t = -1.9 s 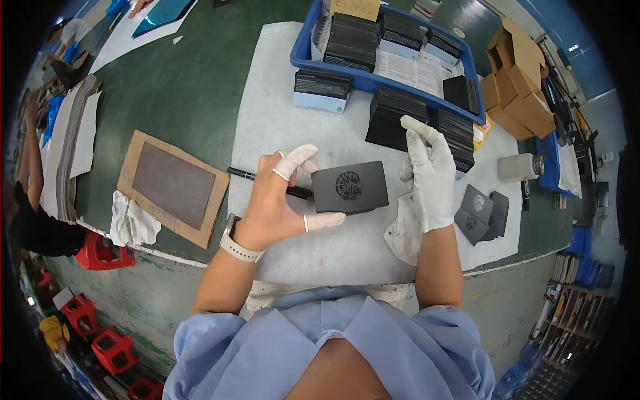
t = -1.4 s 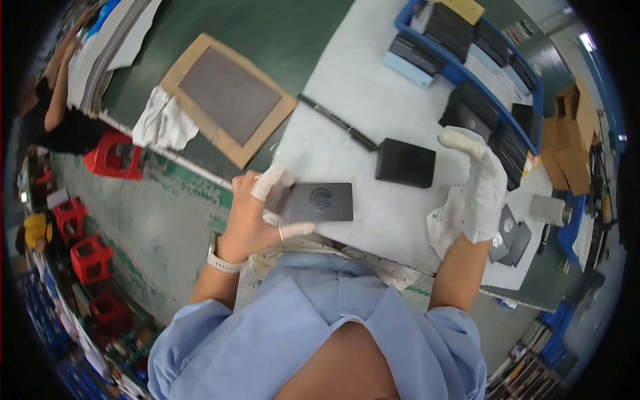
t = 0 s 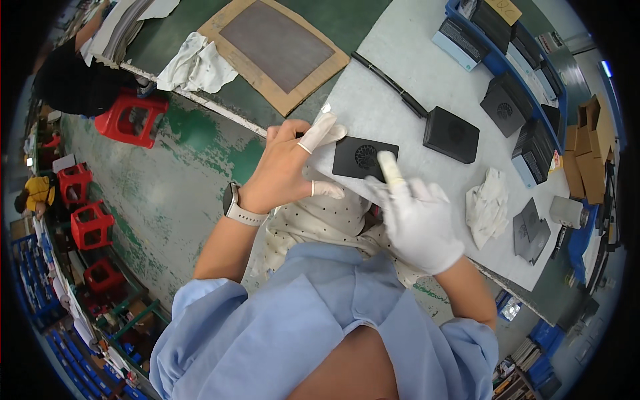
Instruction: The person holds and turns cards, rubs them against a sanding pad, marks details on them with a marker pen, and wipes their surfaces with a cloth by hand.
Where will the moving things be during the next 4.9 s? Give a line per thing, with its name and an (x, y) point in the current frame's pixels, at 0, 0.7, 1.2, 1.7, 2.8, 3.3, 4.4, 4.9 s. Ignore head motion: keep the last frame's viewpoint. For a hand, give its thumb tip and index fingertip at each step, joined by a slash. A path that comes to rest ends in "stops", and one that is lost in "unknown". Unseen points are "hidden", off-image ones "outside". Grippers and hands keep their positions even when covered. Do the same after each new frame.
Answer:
black card with round emblem: (365, 159) (370, 148) (343, 161) (360, 156) (357, 158) (365, 161) stops
left hand: (335, 197)/(331, 115) (342, 197)/(326, 106) (342, 194)/(320, 101) (344, 191)/(322, 101) (345, 191)/(326, 103) (340, 194)/(325, 108) stops
right hand: (386, 199)/(378, 162) (356, 181)/(351, 137) (354, 166)/(357, 128) (379, 173)/(381, 143) (360, 174)/(360, 150) (389, 169)/(387, 149) (402, 189)/(403, 167) (393, 169)/(396, 155)

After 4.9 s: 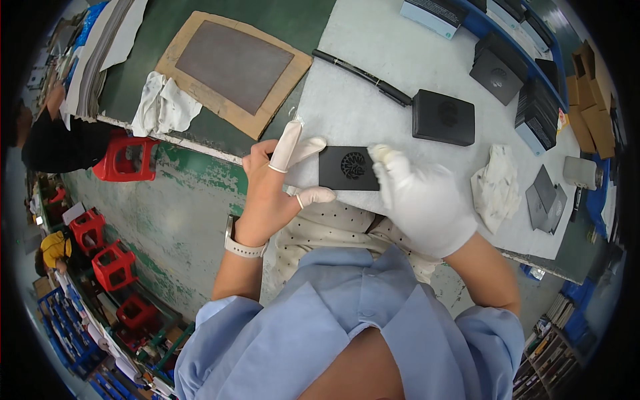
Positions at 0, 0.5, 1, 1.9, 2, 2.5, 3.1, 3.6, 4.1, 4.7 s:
left hand: (334, 203)/(296, 123) (335, 203)/(288, 115) (334, 203)/(290, 116) (341, 205)/(296, 115) (336, 199)/(300, 118) (331, 208)/(319, 130) (334, 202)/(311, 127) (332, 207)/(307, 126) (331, 202)/(299, 122) (324, 194)/(301, 127)
right hand: (384, 169)/(384, 155) (361, 181)/(361, 162) (337, 178)/(338, 148) (340, 165)/(341, 149) (339, 182)/(338, 164) (365, 207)/(359, 192) (362, 197)/(357, 171) (342, 197)/(351, 156) (323, 212)/(340, 150) (356, 241)/(373, 189)

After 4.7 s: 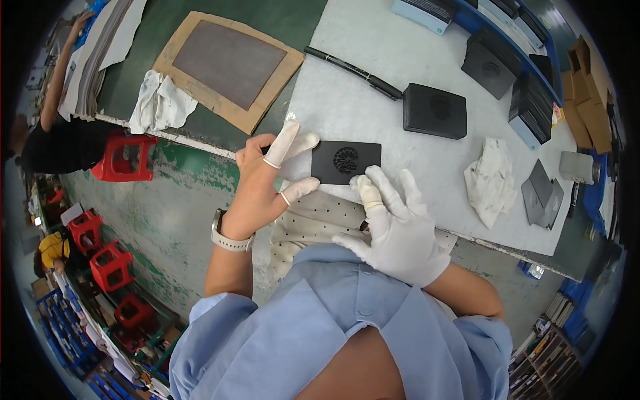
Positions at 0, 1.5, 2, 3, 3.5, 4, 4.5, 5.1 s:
black card with round emblem: (346, 162) (347, 163) (347, 162) (333, 163) (347, 161) stops
left hand: (316, 188)/(293, 122) (317, 182)/(297, 124) (316, 179)/(296, 121) (310, 178)/(290, 121) (308, 173)/(286, 117) (325, 204)/(300, 123) (327, 216)/(299, 125) (327, 202)/(297, 127)
right hand: (349, 236)/(365, 183) (364, 231)/(374, 181) (373, 224)/(380, 182) (326, 209)/(350, 134) (346, 239)/(356, 179) (346, 220)/(352, 179) (385, 217)/(393, 184) (364, 215)/(387, 158)

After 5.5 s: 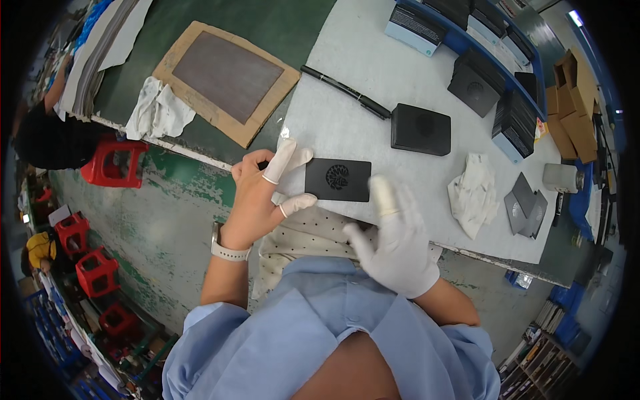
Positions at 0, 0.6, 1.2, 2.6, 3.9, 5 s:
right hand: (350, 232)/(379, 178) (352, 223)/(388, 166) (302, 246)/(311, 181) (351, 213)/(353, 196) (357, 157)/(358, 135) (363, 207)/(362, 188)

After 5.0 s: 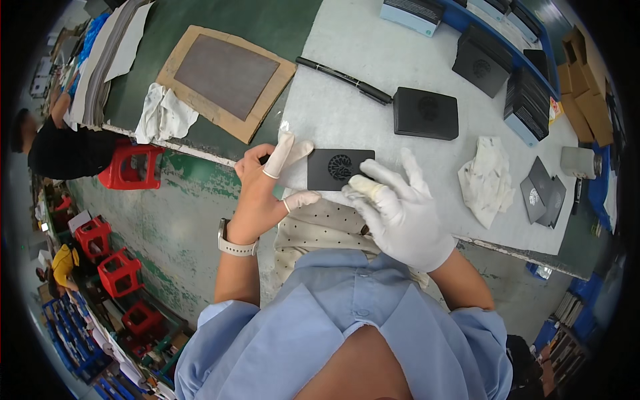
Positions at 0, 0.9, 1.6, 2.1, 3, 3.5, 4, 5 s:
black marker pen: (345, 79) (373, 257) (432, 260) (429, 217) (421, 219) (422, 219) (419, 219) (431, 208)
left hand: (318, 204)/(289, 134) (343, 255)/(339, 218) (378, 275)/(369, 271) (352, 234)/(352, 245) (351, 197)/(341, 234) (351, 197)/(344, 232) (351, 196)/(342, 232) (343, 194)/(338, 232)
right hand: (369, 198)/(365, 178) (372, 259)/(366, 242) (392, 250)/(397, 269) (388, 194)/(394, 196) (377, 206)/(387, 197) (380, 207)/(389, 199) (373, 202)/(387, 197) (396, 194)/(402, 188)

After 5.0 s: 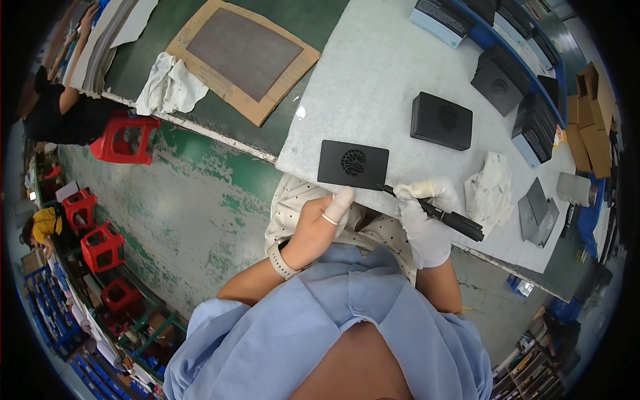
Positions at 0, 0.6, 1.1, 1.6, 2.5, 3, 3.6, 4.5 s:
black marker pen: (436, 212) (423, 206) (421, 201) (403, 200) (402, 200) (404, 199) (379, 210) (382, 200)
left hand: (350, 188)/(339, 227) (332, 179)/(327, 217) (322, 177)/(322, 211) stops
right hand: (403, 195)/(410, 190) (391, 189)/(387, 166) (379, 182)/(373, 155) (362, 194)/(364, 183) (362, 194)/(365, 183) (362, 194)/(365, 183) (359, 195)/(349, 168) (362, 196)/(357, 159)

